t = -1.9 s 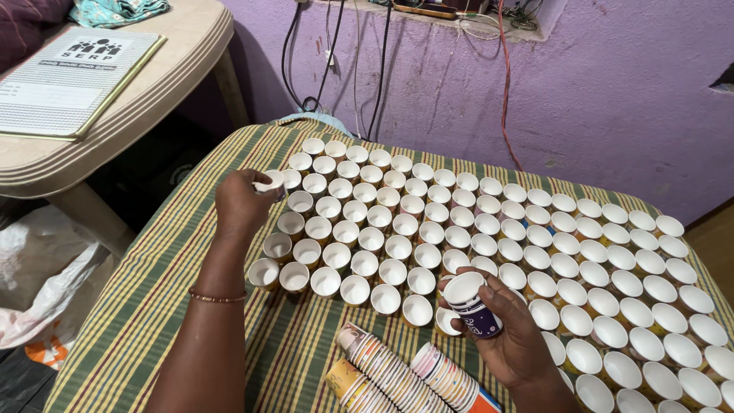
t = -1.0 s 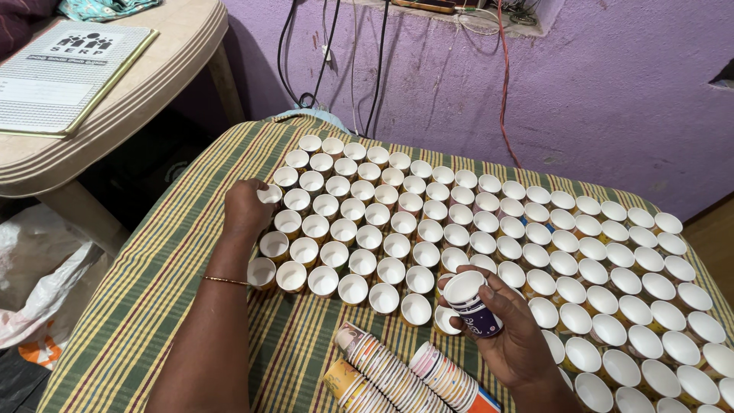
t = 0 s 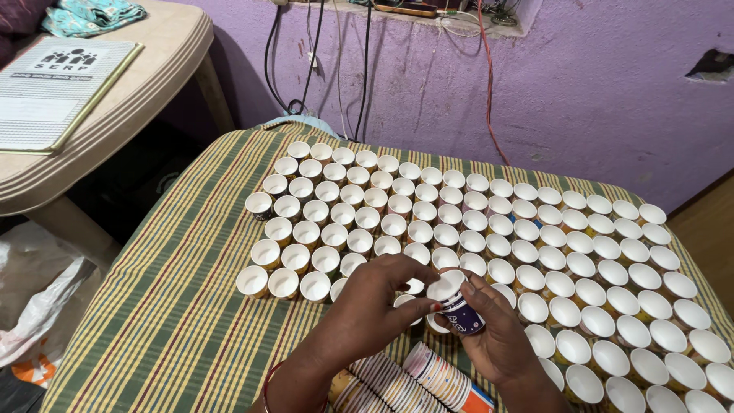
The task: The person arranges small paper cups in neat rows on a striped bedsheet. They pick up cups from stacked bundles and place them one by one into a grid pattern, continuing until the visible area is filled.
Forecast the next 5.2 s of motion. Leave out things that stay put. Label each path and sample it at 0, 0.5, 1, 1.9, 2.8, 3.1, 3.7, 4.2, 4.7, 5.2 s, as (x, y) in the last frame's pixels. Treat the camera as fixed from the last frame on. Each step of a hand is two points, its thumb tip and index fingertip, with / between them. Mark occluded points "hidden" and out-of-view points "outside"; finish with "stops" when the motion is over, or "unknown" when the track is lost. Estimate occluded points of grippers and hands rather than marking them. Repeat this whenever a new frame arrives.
purple paper cup: (447, 288) (440, 286) (241, 201) (249, 225) stops
purple paper cup: (454, 304) (451, 309) (452, 296) (452, 295) (451, 294) (450, 295) (451, 296) (402, 248) (225, 225) (234, 246)
left hand: (435, 308)/(434, 281) (423, 295)/(427, 286) (250, 218)/(244, 213) (251, 234)/(246, 229) (285, 219)/(273, 205) (394, 265)/(389, 236) (438, 312)/(438, 306) (377, 263)/(380, 256) (239, 234)/(213, 234) (243, 258)/(228, 239)

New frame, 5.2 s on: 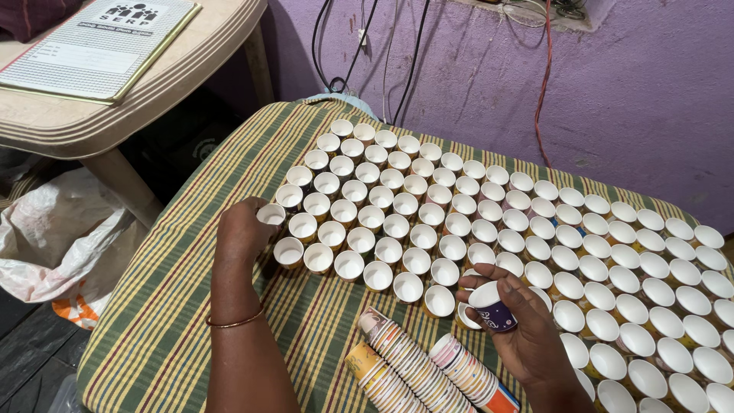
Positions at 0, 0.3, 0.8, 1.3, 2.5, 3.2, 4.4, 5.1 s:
purple paper cup: (493, 307) (493, 308) (493, 308) (490, 311) (253, 249) (257, 245) (265, 248) (265, 248)
cup stack with yellow base: (383, 382) (383, 382) (383, 382) (383, 382) (383, 382) (383, 382) (403, 404) outside
long patterned cup stack: (417, 365) (417, 365) (417, 365) (417, 365) (417, 365) (417, 365) (440, 393) (437, 401)
left hand: (280, 230)/(267, 210) (282, 231)/(268, 209) (285, 217)/(258, 186) (475, 324)/(486, 287) (263, 255)/(240, 235) (269, 261)/(244, 232) (401, 386)/(373, 322) outside/(388, 378)
right hand: (504, 281)/(479, 271) (505, 281)/(480, 270) (506, 281)/(479, 268) (519, 283)/(488, 263) (577, 284)/(547, 255) (570, 287)/(544, 257) outside/(490, 371) outside/(474, 361)

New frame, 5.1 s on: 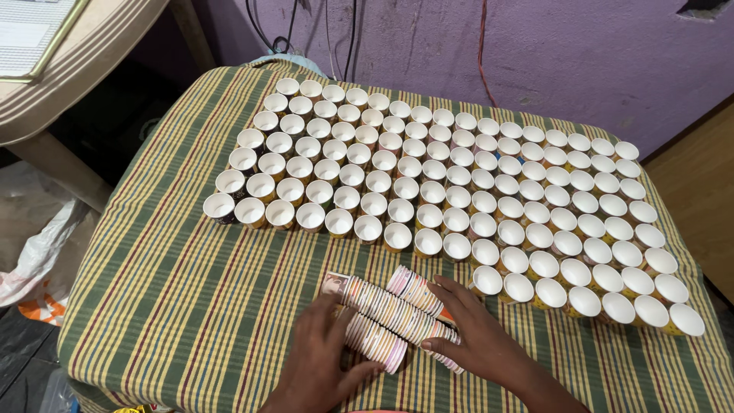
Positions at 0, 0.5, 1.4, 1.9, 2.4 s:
cup stack with yellow base: (367, 337) (368, 348) (341, 338) (298, 304) (337, 329)
long patterned cup stack: (397, 318) (392, 310) (383, 312) (383, 316) (410, 335)
cup stack with orange base: (421, 295) (417, 291) (403, 282) (403, 286) (426, 300)
left hand: (379, 367)/(351, 306) (377, 383)/(366, 336) (359, 363)/(345, 320) (295, 290)/(293, 272) (339, 301)/(341, 302)
right hand: (425, 346)/(428, 281) (422, 347)/(428, 285) (379, 347)/(377, 284) (393, 346)/(380, 292) (429, 360)/(404, 311)

